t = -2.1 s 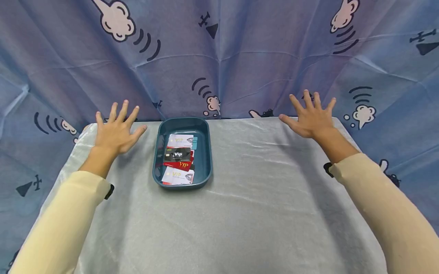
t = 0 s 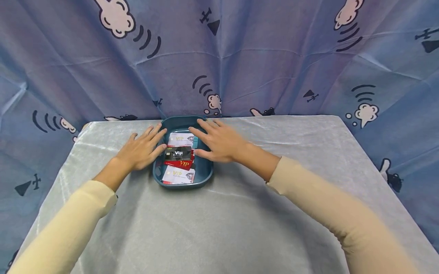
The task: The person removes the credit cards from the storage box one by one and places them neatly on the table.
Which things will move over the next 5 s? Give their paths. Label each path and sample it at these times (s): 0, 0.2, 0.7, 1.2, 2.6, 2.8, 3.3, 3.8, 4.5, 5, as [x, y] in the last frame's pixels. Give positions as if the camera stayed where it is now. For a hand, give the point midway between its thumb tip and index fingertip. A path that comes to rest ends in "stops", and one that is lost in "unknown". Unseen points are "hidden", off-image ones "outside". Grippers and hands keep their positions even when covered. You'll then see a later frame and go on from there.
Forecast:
black VIP card: [178, 154] [178, 154] [178, 154] [178, 154] [177, 152] [177, 151] [177, 150] [176, 150] [186, 135] [210, 121]
right hand: [199, 140] [195, 140] [192, 135] [190, 138] [188, 135] [188, 135] [190, 141] [189, 142] [201, 127] [226, 115]

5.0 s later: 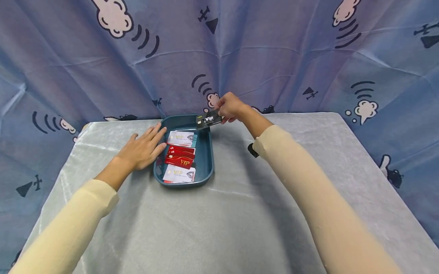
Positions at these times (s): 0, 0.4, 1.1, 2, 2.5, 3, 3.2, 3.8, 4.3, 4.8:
black VIP card: [209, 119] [223, 118] [233, 131] [232, 134] [231, 133] stops
right hand: [225, 113] [239, 111] [248, 125] [249, 128] [249, 128] [247, 125] [240, 120] [213, 110] [200, 116] [194, 122]

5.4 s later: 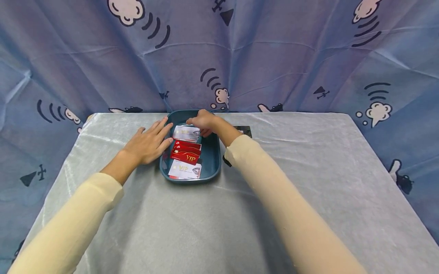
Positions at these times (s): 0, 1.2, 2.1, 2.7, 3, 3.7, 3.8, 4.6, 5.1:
white VIP card with gold lettering: [187, 133] [185, 135] [184, 134] [184, 131] [187, 128] [211, 112] [216, 111] [257, 122] [266, 127]
right hand: [200, 121] [198, 121] [198, 126] [197, 122] [201, 117] [228, 104] [233, 104] [272, 118] [281, 125]

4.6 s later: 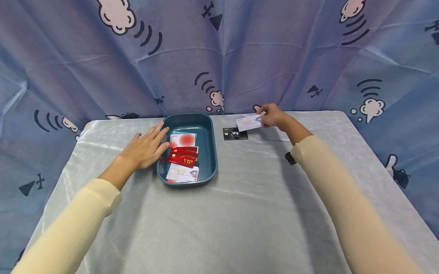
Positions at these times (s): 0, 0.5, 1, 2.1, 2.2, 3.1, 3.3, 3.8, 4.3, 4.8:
white VIP card with gold lettering: [250, 123] [259, 127] [262, 131] stops
right hand: [266, 118] [276, 125] [278, 129] [277, 126] [275, 124] [222, 113] [211, 117] [196, 126] [193, 127] [192, 130]

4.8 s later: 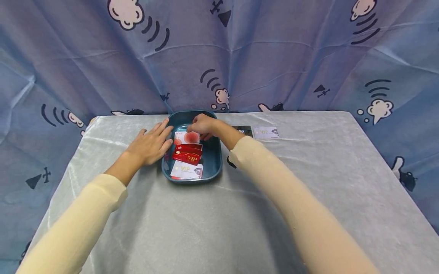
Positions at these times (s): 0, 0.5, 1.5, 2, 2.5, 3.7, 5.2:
white card with red circles: [187, 138] [186, 137] [185, 137] [185, 138] [185, 137] [193, 131] [238, 122]
right hand: [198, 128] [197, 126] [203, 124] [199, 128] [200, 132] [209, 122] [254, 115]

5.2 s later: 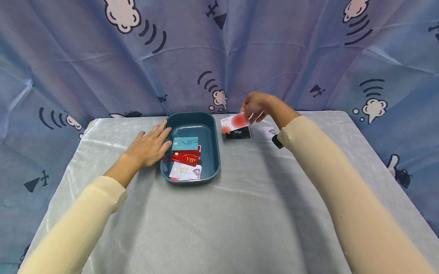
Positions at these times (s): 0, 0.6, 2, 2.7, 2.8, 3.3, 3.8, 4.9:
white card with red circles: [235, 123] [240, 134] [241, 146] [239, 147] [239, 147] [239, 147] [239, 147] hidden
right hand: [250, 115] [255, 127] [257, 140] [252, 127] [248, 122] [222, 111] [208, 119] [200, 131]

